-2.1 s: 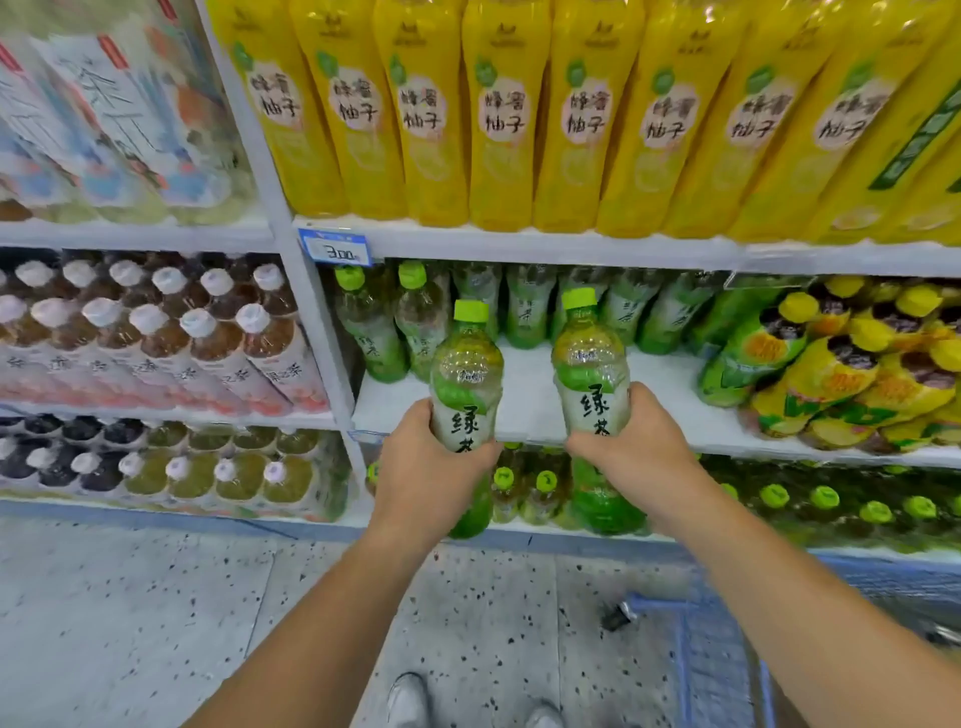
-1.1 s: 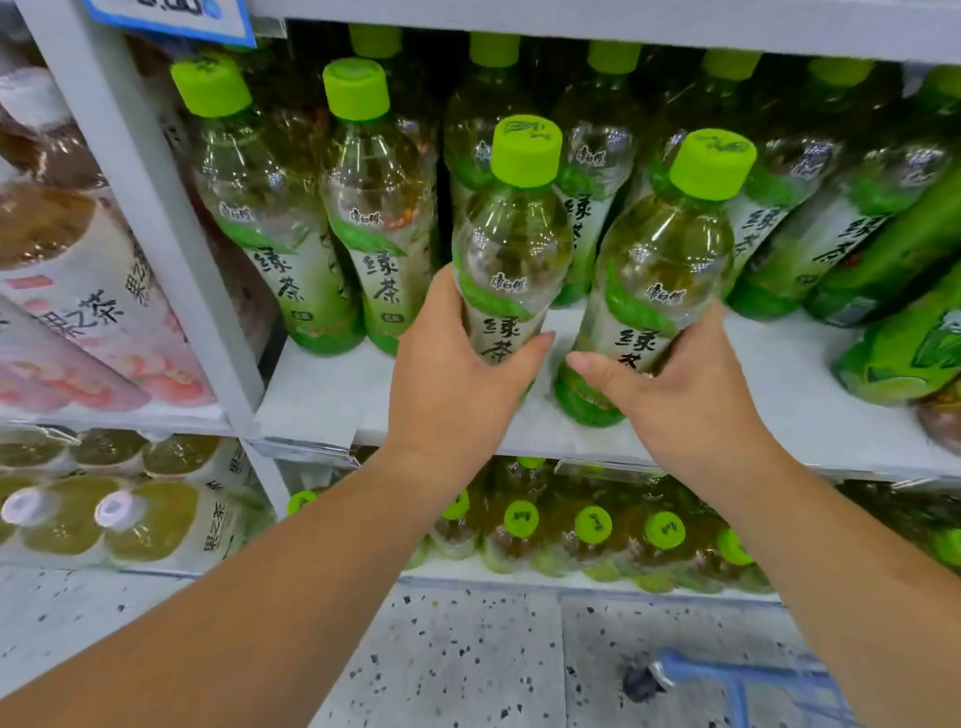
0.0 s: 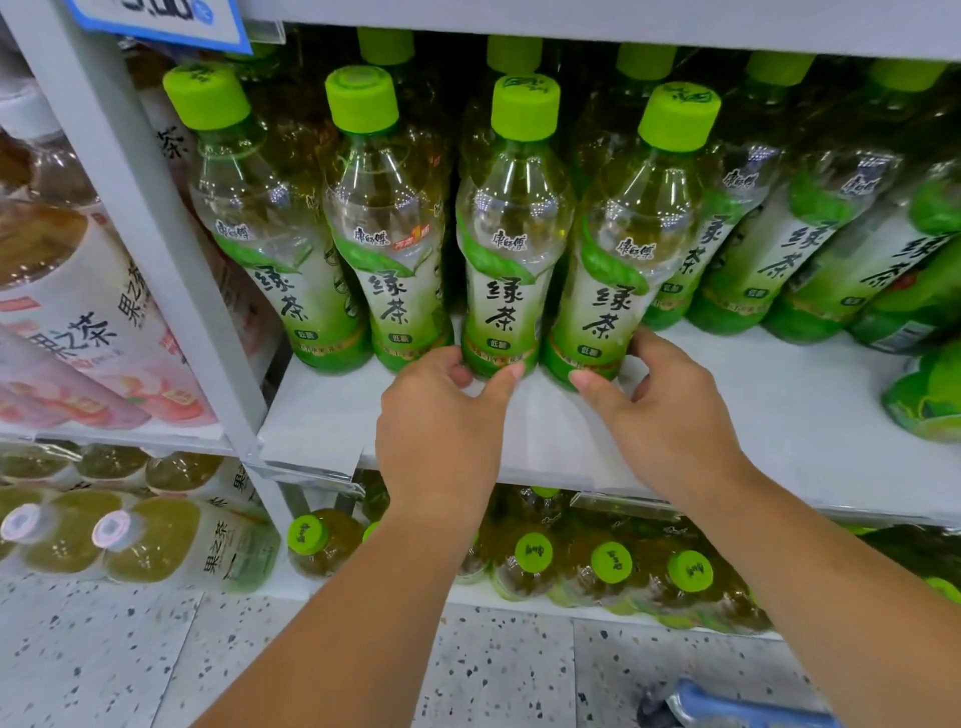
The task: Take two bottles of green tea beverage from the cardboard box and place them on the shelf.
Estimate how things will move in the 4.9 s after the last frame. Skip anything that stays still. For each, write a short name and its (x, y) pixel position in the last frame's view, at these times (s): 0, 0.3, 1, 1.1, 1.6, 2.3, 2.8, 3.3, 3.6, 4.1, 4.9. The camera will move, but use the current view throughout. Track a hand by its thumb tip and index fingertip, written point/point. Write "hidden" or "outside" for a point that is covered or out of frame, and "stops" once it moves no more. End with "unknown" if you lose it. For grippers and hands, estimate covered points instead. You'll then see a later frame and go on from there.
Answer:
green tea bottle: (623, 252) (623, 247) (621, 251) (623, 252) (612, 274) stops
left hand: (515, 355)/(462, 346) (517, 354)/(465, 349) (512, 354)/(478, 390) (503, 355)/(476, 390) (499, 445)/(463, 396) outside/(370, 726) unknown
right hand: (579, 369)/(598, 330) (580, 370)/(606, 329) (582, 368)/(605, 321) (583, 369)/(610, 325) (590, 420)/(598, 394) outside unknown

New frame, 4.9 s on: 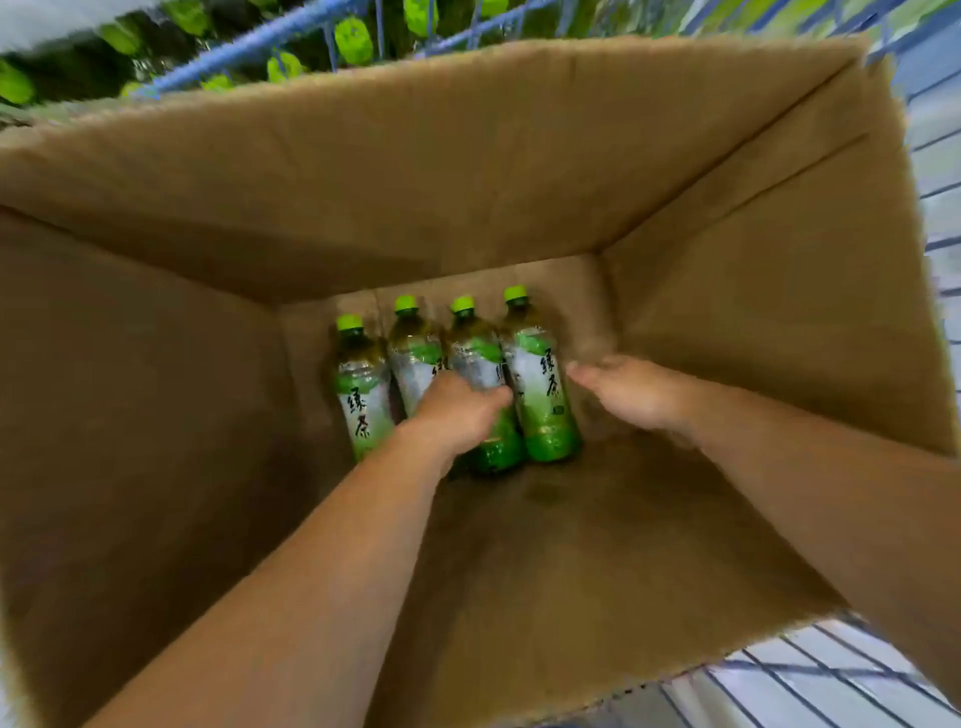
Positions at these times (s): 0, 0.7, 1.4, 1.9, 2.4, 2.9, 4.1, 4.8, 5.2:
green tea bottle: (483, 383) (527, 377) (539, 373) (505, 373) (387, 478) hidden hidden hidden hidden
green tea bottle: (538, 375) (578, 369) (609, 360) (621, 352) (756, 448) hidden hidden hidden hidden
left hand: (499, 397)/(477, 403) (559, 402)/(501, 372) (567, 403)/(552, 382) (533, 417)/(516, 387) (470, 543)/(407, 465) unknown
right hand: (568, 356)/(579, 363) (555, 400)/(563, 381) (571, 382)/(584, 370) (578, 386)/(611, 353) (646, 528)/(704, 429) unknown

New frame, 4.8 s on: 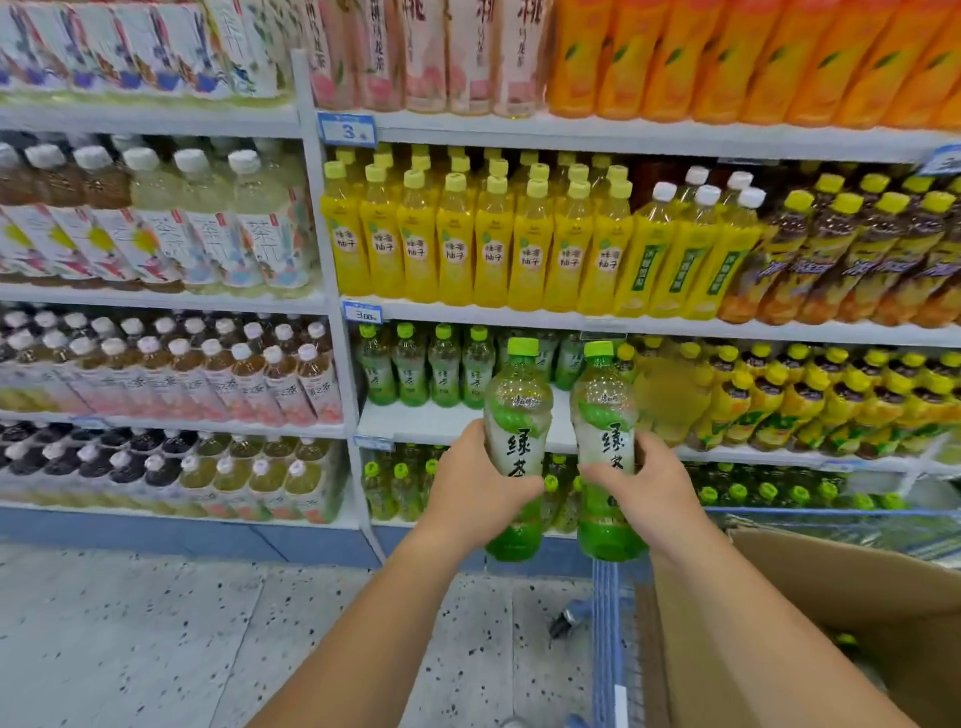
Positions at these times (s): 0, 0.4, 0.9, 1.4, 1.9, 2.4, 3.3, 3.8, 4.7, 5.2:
green tea bottle: (517, 447) (520, 401) (511, 384) (511, 378) (513, 377) (511, 363) stops
green tea bottle: (607, 450) (587, 411) (557, 390) (555, 383) (556, 383) (548, 366) stops
left hand: (542, 484)/(519, 441) (537, 435)/(523, 403) (528, 408)/(516, 383) (524, 397)/(518, 371) (519, 408)/(501, 389) (513, 399)/(493, 397) (516, 395)/(498, 401) (501, 400)/(498, 401) (528, 468)/(527, 481) (703, 617)/(694, 614)
right hand: (579, 462)/(598, 434) (568, 427)/(581, 413) (544, 402)/(557, 391) (538, 399)/(558, 383) (539, 414)/(554, 394) (531, 399)/(546, 380) (531, 396)/(545, 380) (535, 396)/(546, 390) (594, 510)/(596, 526) (857, 721)/(846, 722)

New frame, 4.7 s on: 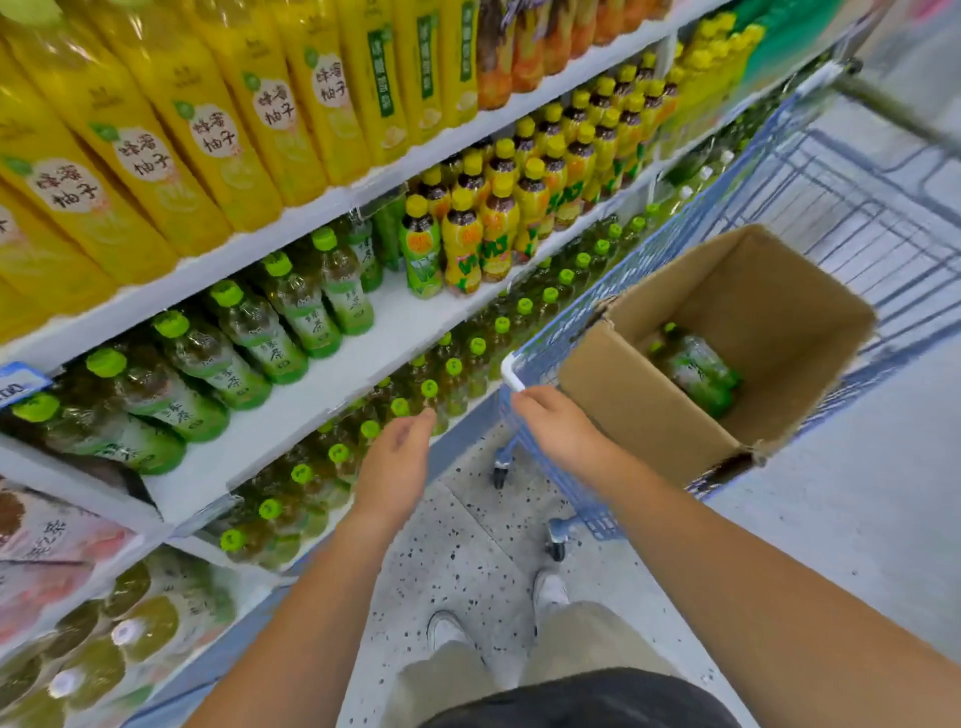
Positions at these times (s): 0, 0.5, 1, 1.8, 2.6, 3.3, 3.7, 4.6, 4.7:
green tea bottle: (683, 378) (683, 378) (683, 378) (683, 378) (685, 382) (675, 383) (693, 363) (845, 280) (874, 295)
green tea bottle: (703, 365) (703, 365) (703, 365) (703, 365) (697, 366) (701, 364) (728, 332) (908, 244) (934, 248)
left hand: (433, 408)/(436, 420) (683, 413)/(657, 411) (879, 359)/(840, 376) (726, 358)/(730, 360) (701, 385)/(674, 388) (694, 388)/(666, 387) (714, 369)/(678, 374) (882, 293)/(833, 280) (911, 301)/(863, 287)
right hand: (519, 393)/(522, 403) (806, 394)/(785, 397) (950, 336)/(916, 337) (754, 332)/(753, 327) (693, 370)/(702, 366) (699, 374)/(700, 370) (726, 342)/(723, 341) (909, 271)/(893, 255) (939, 275)/(914, 257)

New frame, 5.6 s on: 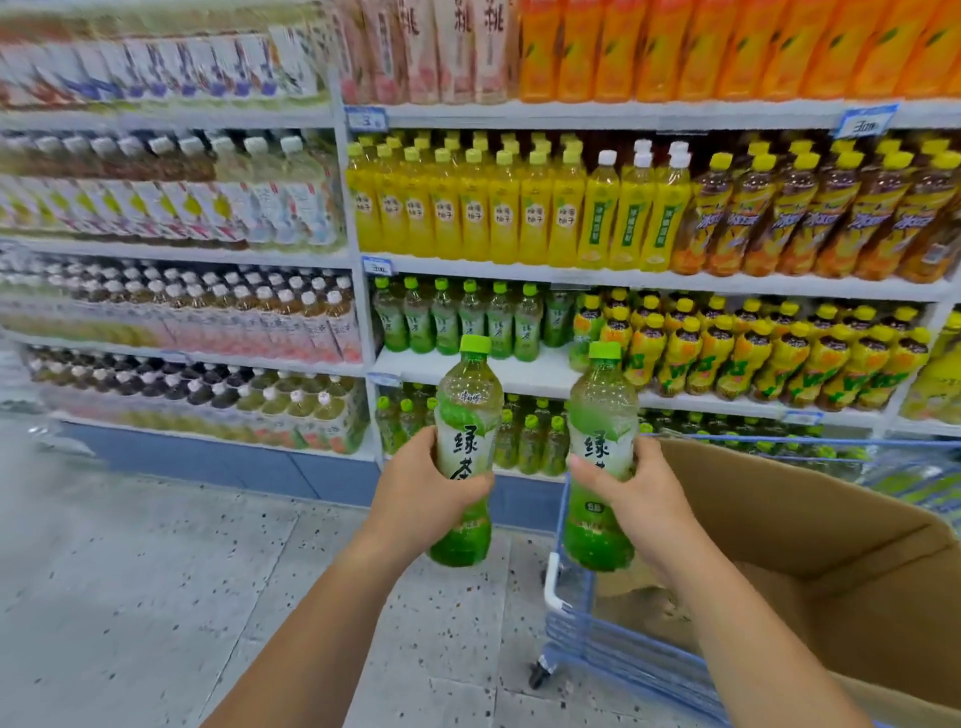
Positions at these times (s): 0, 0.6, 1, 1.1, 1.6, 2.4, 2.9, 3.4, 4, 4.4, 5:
green tea bottle: (466, 450) (467, 362) (493, 350) (498, 345) (496, 337) (501, 336) (503, 341) (508, 341) (439, 332) (397, 324) (391, 324)
green tea bottle: (601, 455) (534, 355) (545, 345) (545, 338) (544, 334) (559, 328) (563, 324) (550, 320) (550, 320) hidden hidden
left hand: (489, 473)/(470, 446) (482, 373)/(471, 356) (508, 356)/(493, 345) (510, 354)/(495, 344) (510, 355)/(497, 334) (513, 360)/(502, 332) (504, 371)/(498, 354) (504, 370)/(498, 351) (433, 362)/(424, 342) (397, 355)/(387, 336) (389, 353)/(384, 341)
right hand: (561, 452)/(587, 434) (515, 361)/(536, 346) (535, 355)/(549, 345) (536, 348)/(552, 335) (535, 345)/(549, 336) (546, 358)/(554, 364) (548, 353)/(552, 367) (520, 355)/(526, 346) (422, 345)/(425, 330) (385, 340)/(391, 327) (384, 349)/(388, 337)

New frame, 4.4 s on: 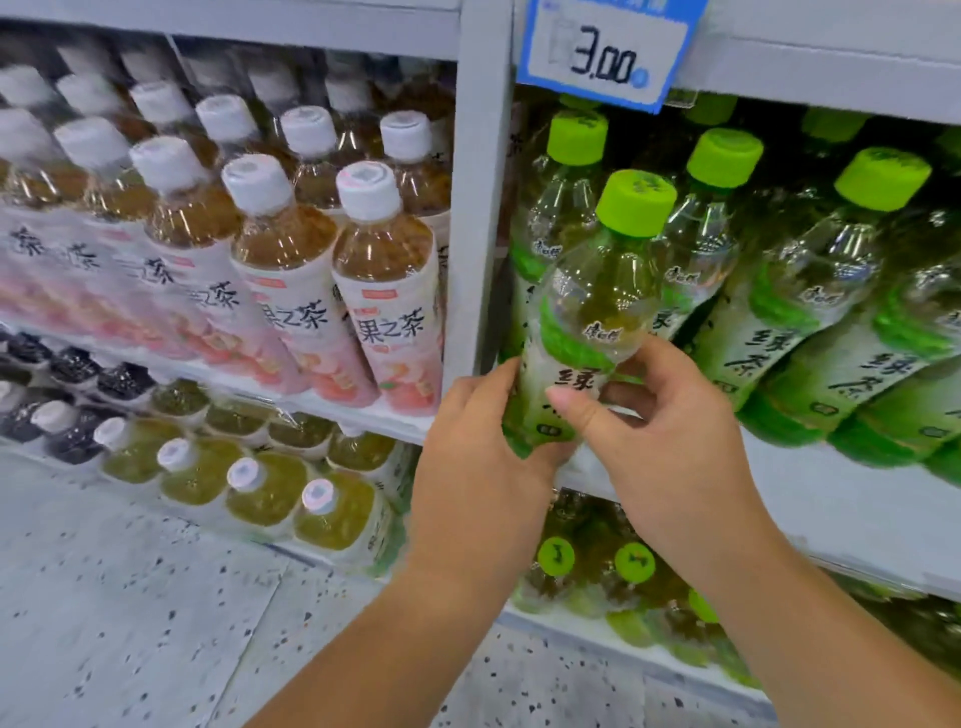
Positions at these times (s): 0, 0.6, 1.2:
green tea bottle: (583, 323) (553, 318) (552, 326)
left hand: (568, 434)/(537, 359) (544, 423)/(528, 375) (520, 422)/(516, 385)
right hand: (552, 393)/(574, 338) (528, 410)/(540, 362) (528, 408)/(558, 365)

